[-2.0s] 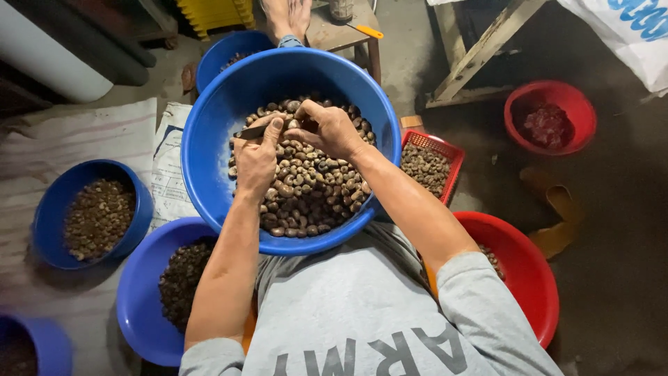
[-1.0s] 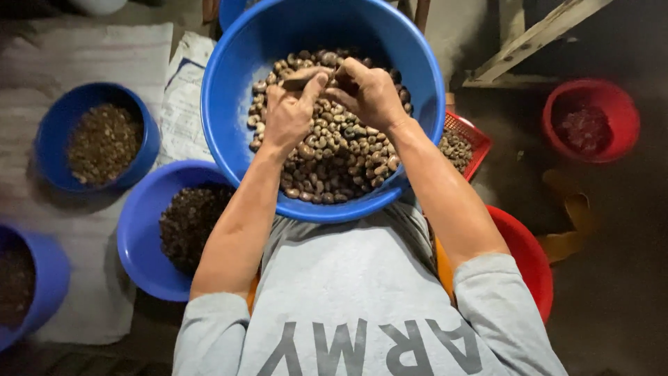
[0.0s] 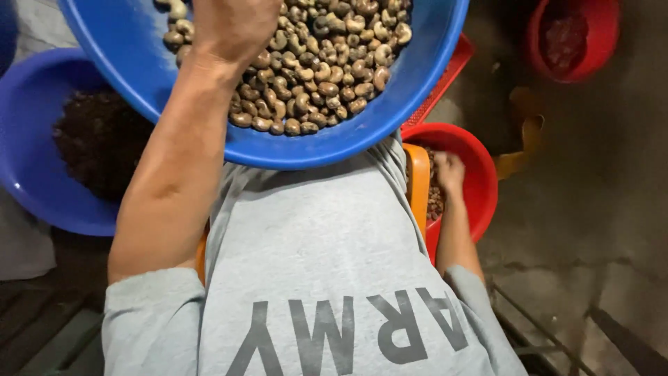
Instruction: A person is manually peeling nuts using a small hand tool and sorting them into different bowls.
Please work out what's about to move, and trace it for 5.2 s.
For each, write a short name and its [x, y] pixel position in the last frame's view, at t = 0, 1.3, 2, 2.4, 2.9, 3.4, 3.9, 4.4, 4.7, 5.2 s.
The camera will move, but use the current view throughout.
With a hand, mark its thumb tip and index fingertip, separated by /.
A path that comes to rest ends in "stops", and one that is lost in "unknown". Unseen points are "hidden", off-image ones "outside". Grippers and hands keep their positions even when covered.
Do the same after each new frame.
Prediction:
right hand: [434, 155]/[440, 157] outside outside outside outside outside outside outside outside outside

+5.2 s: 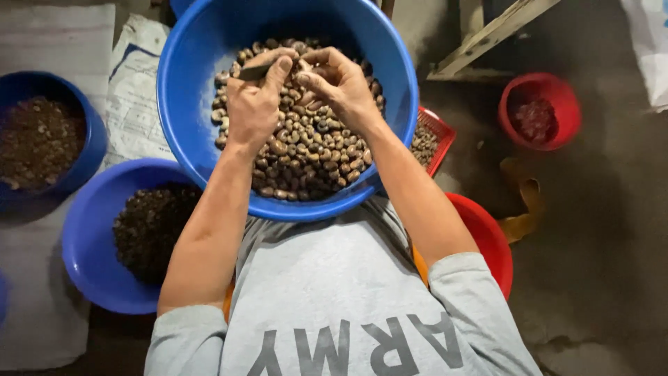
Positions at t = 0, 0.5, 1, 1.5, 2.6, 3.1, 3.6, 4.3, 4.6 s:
small dark peeling knife: [256, 72] [263, 75] [264, 70] [269, 74] [264, 72] [267, 73] [272, 77] [271, 85] [279, 86]
cashew nut: [297, 66] [305, 71] [301, 65] [308, 66] [310, 65] [310, 65] [314, 64] hidden hidden
left hand: [289, 64]/[292, 53] [298, 70]/[301, 60] [288, 55]/[296, 49] [300, 60]/[307, 51] [296, 61]/[307, 54] [296, 62]/[308, 55] [300, 74]/[303, 62] [286, 80]/[290, 81] [294, 83]/[299, 83]
right hand: [304, 78]/[303, 59] [300, 80]/[302, 62] [301, 82]/[302, 62] [307, 71]/[304, 64] [317, 61]/[298, 47] [317, 58]/[301, 46] [324, 59]/[316, 49] [444, 216]/[439, 223] [450, 164]/[453, 165]

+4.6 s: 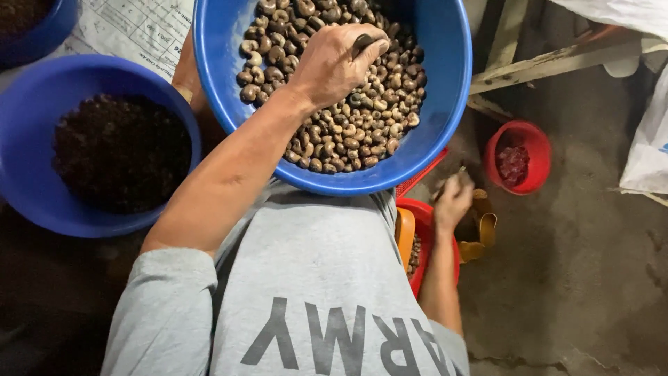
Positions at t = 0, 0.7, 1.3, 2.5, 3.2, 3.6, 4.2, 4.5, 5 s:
small dark peeling knife: [363, 42] [373, 47] [366, 41] [355, 27] [348, 17] [350, 17] [353, 27] [352, 24] [352, 17]
cashew nut: hidden hidden [383, 79] [391, 35] [391, 38] [392, 33] stops
left hand: [384, 46]/[385, 48] [384, 47]/[386, 45] [384, 47]/[393, 33] [392, 38]/[398, 26] [388, 28]/[395, 21] [390, 28]/[396, 23] [390, 34]/[398, 22] [391, 32]/[397, 19] [391, 26]/[397, 14]
right hand: [451, 181]/[453, 182] [389, 108]/[389, 101] [384, 84]/[380, 76] [380, 46]/[391, 24] [375, 50]/[395, 37] [381, 46]/[390, 42] [395, 37]/[388, 23] [384, 46]/[389, 19] [383, 47]/[388, 22]

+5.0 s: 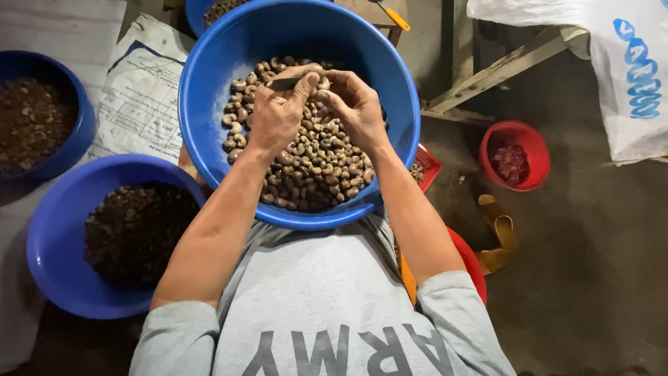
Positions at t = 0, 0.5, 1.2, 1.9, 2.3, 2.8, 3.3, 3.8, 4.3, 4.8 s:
small dark peeling knife: [286, 82] [289, 86] [291, 89] [296, 91] [294, 92] [300, 94] [304, 99] [307, 103] [299, 100] [295, 95]
cashew nut: [323, 84] [319, 89] [412, 117] hidden hidden hidden hidden hidden hidden hidden
cashew nut: hidden hidden hidden hidden hidden hidden hidden [328, 136] [334, 95] [332, 98]
left hand: [317, 81]/[321, 70] [319, 84]/[320, 73] [311, 85]/[315, 78] [312, 90]/[316, 81] [313, 84]/[322, 82] [323, 87]/[324, 83] [323, 93]/[324, 90] [321, 102]/[325, 92] [328, 98]/[331, 87] [326, 95]/[331, 86]
right hand: [323, 96]/[323, 76] [317, 100]/[320, 83] [405, 119]/[417, 105] [413, 254]/[425, 248] [426, 140]/[436, 122] [343, 128]/[336, 117] [326, 140]/[332, 131] [329, 139]/[326, 136] [332, 100]/[328, 84] [328, 109]/[333, 87]

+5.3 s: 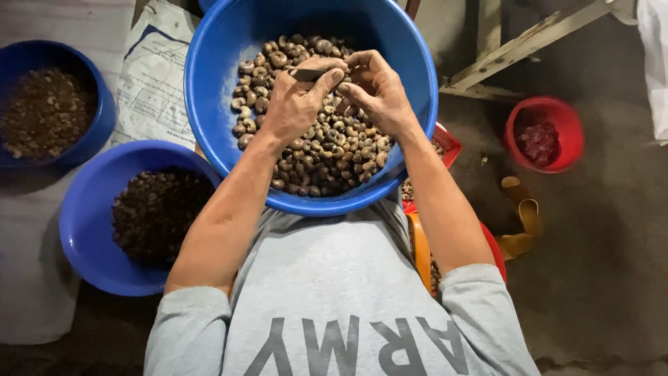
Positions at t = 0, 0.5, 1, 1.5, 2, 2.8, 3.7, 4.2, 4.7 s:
small dark peeling knife: [309, 74] [309, 78] [313, 81] [310, 80] [306, 79] [315, 75] [321, 77] [323, 77] [322, 83]
left hand: [341, 77]/[346, 65] [343, 80]/[349, 69] [344, 74]/[350, 67] [344, 72]/[352, 64] [345, 83]/[351, 72] [345, 79]/[349, 67] [333, 75]/[333, 71] [339, 76]/[339, 65] [335, 79]/[335, 70]
right hand: [343, 89]/[348, 65] [343, 84]/[345, 64] [342, 86]/[344, 64] [342, 85]/[341, 65] [353, 80]/[343, 63] [353, 79]/[342, 66] [448, 243]/[454, 243] [450, 125]/[453, 111] [336, 135]/[352, 124]

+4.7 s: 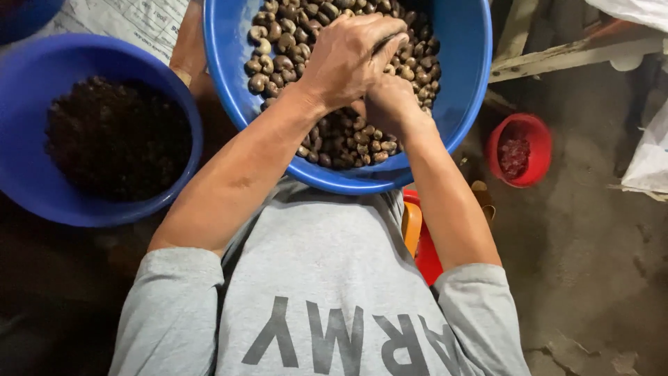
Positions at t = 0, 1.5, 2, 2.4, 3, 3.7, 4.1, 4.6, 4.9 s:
small dark peeling knife: [384, 42] [395, 29] [391, 24] [393, 26] [384, 21] [383, 18] [379, 15] [385, 27] [381, 23]
cashew nut: hidden [425, 36] [418, 36] [419, 37] [414, 34] [412, 36] stops
left hand: [401, 42]/[405, 31] [435, 31]/[442, 27] [427, 30]/[437, 25] [428, 32]/[438, 26] [423, 27]/[428, 24] [423, 24]/[427, 21] [425, 26]/[429, 26] [427, 32]/[431, 32] [422, 30]/[425, 28]
right hand: [357, 102]/[376, 95] [405, 41]/[414, 15] [402, 41]/[410, 17] [401, 42]/[408, 17] [398, 43]/[403, 20] [395, 42]/[403, 19] [395, 44]/[403, 19] [395, 45]/[398, 25] [394, 47]/[399, 25]

